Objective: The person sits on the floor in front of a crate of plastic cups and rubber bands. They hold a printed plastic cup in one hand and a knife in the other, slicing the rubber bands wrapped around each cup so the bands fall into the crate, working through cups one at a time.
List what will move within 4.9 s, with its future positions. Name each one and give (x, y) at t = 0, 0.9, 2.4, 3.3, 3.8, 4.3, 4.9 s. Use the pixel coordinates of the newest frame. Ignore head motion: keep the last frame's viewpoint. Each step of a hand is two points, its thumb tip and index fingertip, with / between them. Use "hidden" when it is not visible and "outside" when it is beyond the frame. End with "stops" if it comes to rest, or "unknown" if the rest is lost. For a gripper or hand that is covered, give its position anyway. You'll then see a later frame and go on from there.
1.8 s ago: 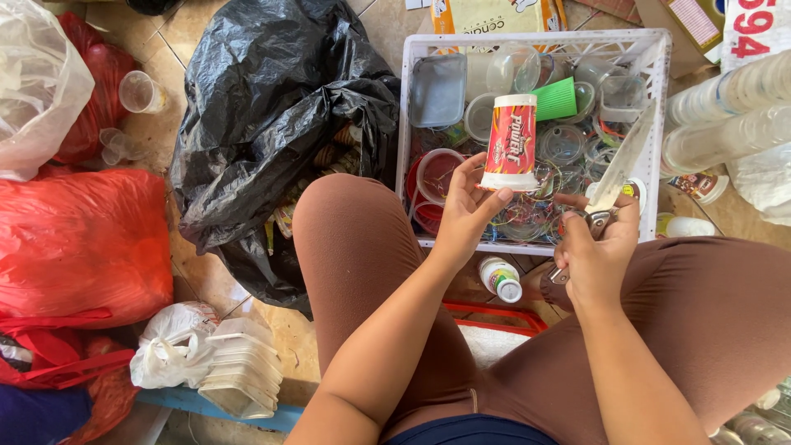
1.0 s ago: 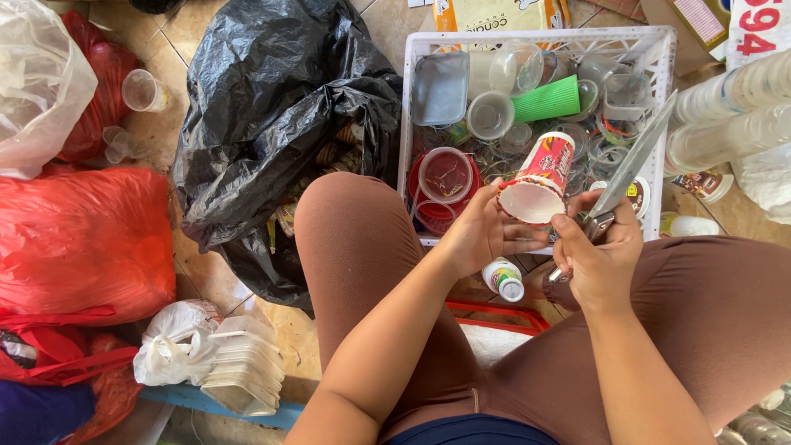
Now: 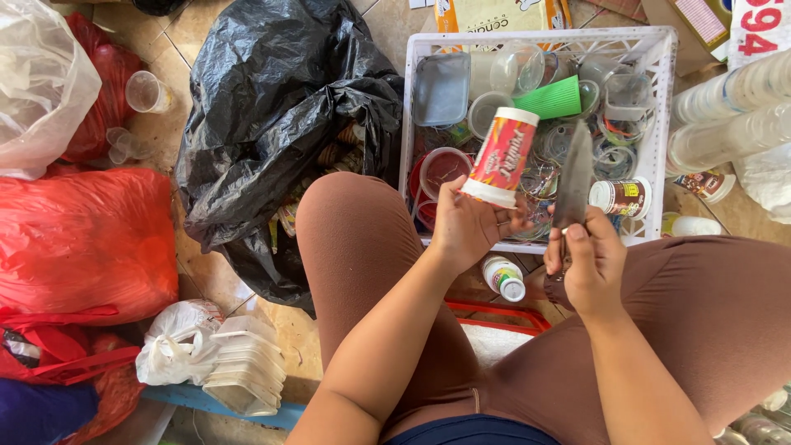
red and white printed plastic cup: (502, 157) (509, 148) (512, 158) (489, 151) (492, 157) (476, 149) (491, 152)
kitchen knife with dark handle: (570, 204) (541, 208) (548, 214) (530, 220) (531, 210) (524, 224) (537, 216)
left hand: (455, 172)/(514, 184) (457, 176)/(476, 150) (494, 188)/(499, 161) (476, 182)/(467, 154) (476, 185)/(459, 142) (469, 181)/(447, 142) (490, 186)/(456, 145)
right hand: (570, 224)/(554, 214) (550, 220)/(559, 182) (553, 217)/(555, 174) (537, 230)/(537, 187) (534, 218)/(533, 175) (533, 235)/(533, 192) (541, 227)/(544, 182)

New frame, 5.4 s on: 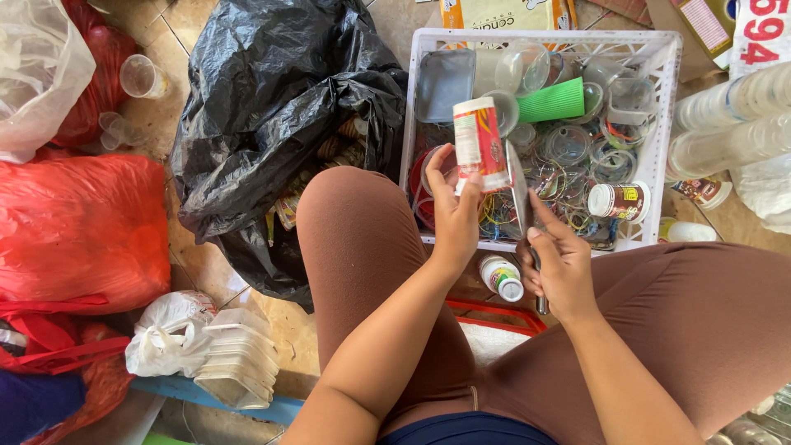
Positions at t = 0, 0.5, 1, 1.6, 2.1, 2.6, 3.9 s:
red and white printed plastic cup: (480, 145) (485, 147) (476, 146) (535, 177) (536, 180) (532, 176) (507, 152)
kitchen knife with dark handle: (525, 225) (528, 219) (519, 225) (582, 206) (575, 207) (579, 206) (623, 191)
left hand: (470, 173)/(444, 144) (488, 180)/(455, 147) (481, 177)/(451, 148) (521, 204)/(502, 164) (520, 203)/(503, 166) (522, 202)/(501, 162) (501, 181)/(485, 159)
right hand: (533, 232)/(532, 191) (534, 228)/(535, 184) (526, 237)/(526, 193) (540, 234)/(614, 165) (538, 237)/(611, 169) (547, 232)/(607, 170) (577, 218)/(634, 181)

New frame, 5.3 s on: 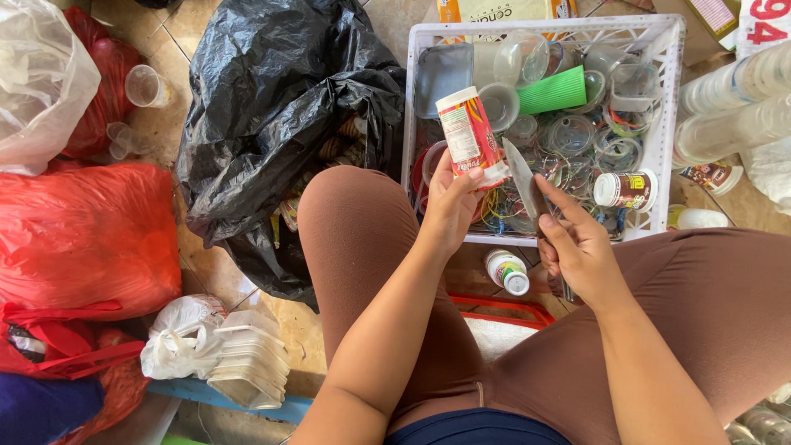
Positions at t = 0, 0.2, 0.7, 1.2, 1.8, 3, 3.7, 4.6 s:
red and white printed plastic cup: (470, 137) (466, 136) (490, 147) (465, 140) (480, 149) (455, 144) (461, 137) (476, 146)
kitchen knife with dark handle: (539, 215) (538, 216) (542, 210) (526, 218) (529, 214) (518, 218) (528, 214) (532, 219)
left hand: (479, 172)/(475, 137) (475, 169)/(470, 134) (508, 185)/(491, 145) (474, 165)/(460, 142) (491, 176)/(471, 147) (470, 167)/(444, 143) (468, 170)/(435, 137) (489, 180)/(441, 133)
right hand: (546, 218)/(538, 177) (545, 218)/(537, 179) (550, 212)/(545, 173) (531, 219)/(528, 179) (533, 214)/(530, 173) (523, 224)/(523, 182) (533, 218)/(530, 178) (536, 220)/(526, 180)

